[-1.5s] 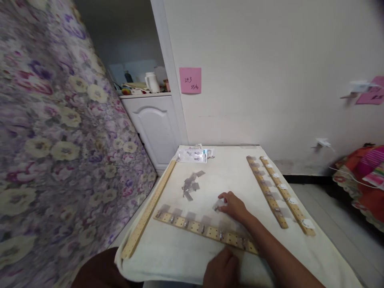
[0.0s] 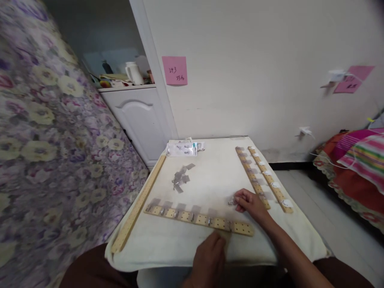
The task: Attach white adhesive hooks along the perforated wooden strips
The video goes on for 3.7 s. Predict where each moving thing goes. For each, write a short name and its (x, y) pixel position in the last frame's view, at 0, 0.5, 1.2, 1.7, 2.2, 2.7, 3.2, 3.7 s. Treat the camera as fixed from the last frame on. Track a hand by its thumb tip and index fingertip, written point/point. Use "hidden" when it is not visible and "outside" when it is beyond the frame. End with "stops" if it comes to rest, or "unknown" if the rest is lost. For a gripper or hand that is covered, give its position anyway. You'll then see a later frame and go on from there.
clear adhesive hook: (232, 201) (251, 220) (249, 222) (249, 224) (248, 223) (249, 224) (249, 224) (244, 227)
left hand: (218, 251)/(225, 252) (220, 249)/(228, 248) (235, 265)/(246, 253) (241, 251)/(247, 232) (239, 251)/(247, 232) (238, 250)/(246, 231) (208, 261)/(208, 267) (171, 245)/(172, 246)
right hand: (235, 198)/(236, 200) (248, 218)/(248, 219) (246, 220)/(244, 220) (246, 219)/(244, 219) (247, 222)/(243, 219) (249, 212)/(245, 209) (250, 203)/(248, 206) (203, 223)/(203, 216)

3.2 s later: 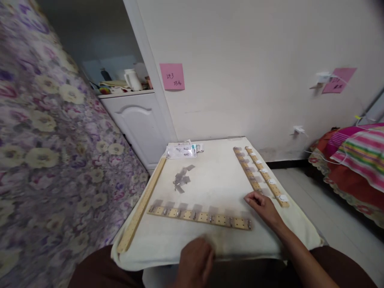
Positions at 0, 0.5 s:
left hand: (210, 255)/(210, 261) (174, 243)/(175, 243)
right hand: (247, 199)/(246, 202) (204, 220)/(204, 213)

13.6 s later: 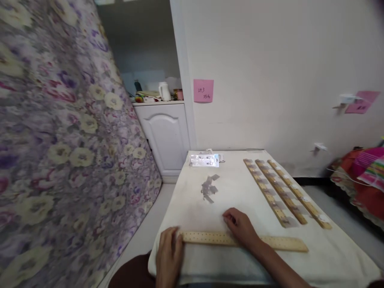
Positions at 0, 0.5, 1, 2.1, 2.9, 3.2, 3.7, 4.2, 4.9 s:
pale perforated wooden strip: (234, 241) (229, 240) (227, 244) (228, 247) (233, 246) (233, 246) (234, 246) stops
clear adhesive hook: hidden (211, 198) (201, 218) (184, 237) stops
left hand: (181, 237)/(179, 230) (175, 241)/(177, 233) (175, 243)/(179, 235) (174, 259)/(176, 248) (175, 267)/(181, 245) (176, 266)/(181, 244) (176, 266)/(181, 245) (175, 265)/(180, 243) (177, 268)/(183, 244)
right hand: (227, 219)/(225, 219) (213, 201)/(211, 201) (202, 214)/(201, 216) (186, 229)/(184, 231) (186, 229)/(182, 232) (184, 236)/(183, 230) (184, 239)/(183, 229) (187, 231)/(185, 229) (189, 230)/(186, 229)

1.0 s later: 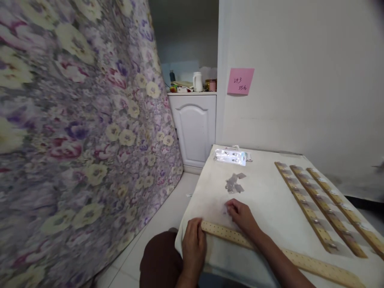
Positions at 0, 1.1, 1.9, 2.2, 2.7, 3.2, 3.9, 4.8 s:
pale perforated wooden strip: (258, 246) (263, 249) stops
clear adhesive hook: (226, 210) (207, 224) stops
left hand: (201, 228)/(204, 221) (199, 242)/(201, 232) (199, 249)/(205, 231) stops
right hand: (228, 207)/(226, 209) (210, 218)/(207, 218) (210, 217)/(206, 219) (208, 223)/(206, 217) (207, 225)/(206, 216) (211, 219)/(208, 217) (213, 219)/(210, 217) (209, 224)/(209, 216)

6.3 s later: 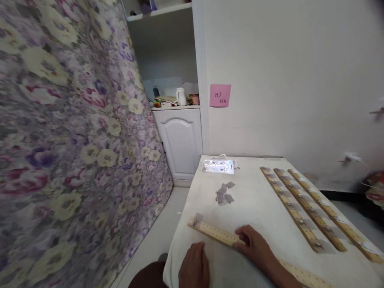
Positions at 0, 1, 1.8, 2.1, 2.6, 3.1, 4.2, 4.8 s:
clear adhesive hook: hidden (231, 218) (210, 226) stops
left hand: (203, 255)/(205, 246) (204, 255)/(207, 249) (203, 259)/(206, 238) (202, 260)/(206, 238) (202, 265)/(208, 239) stops
right hand: (239, 243)/(238, 236) (237, 217)/(237, 218) (215, 225)/(212, 221) stops

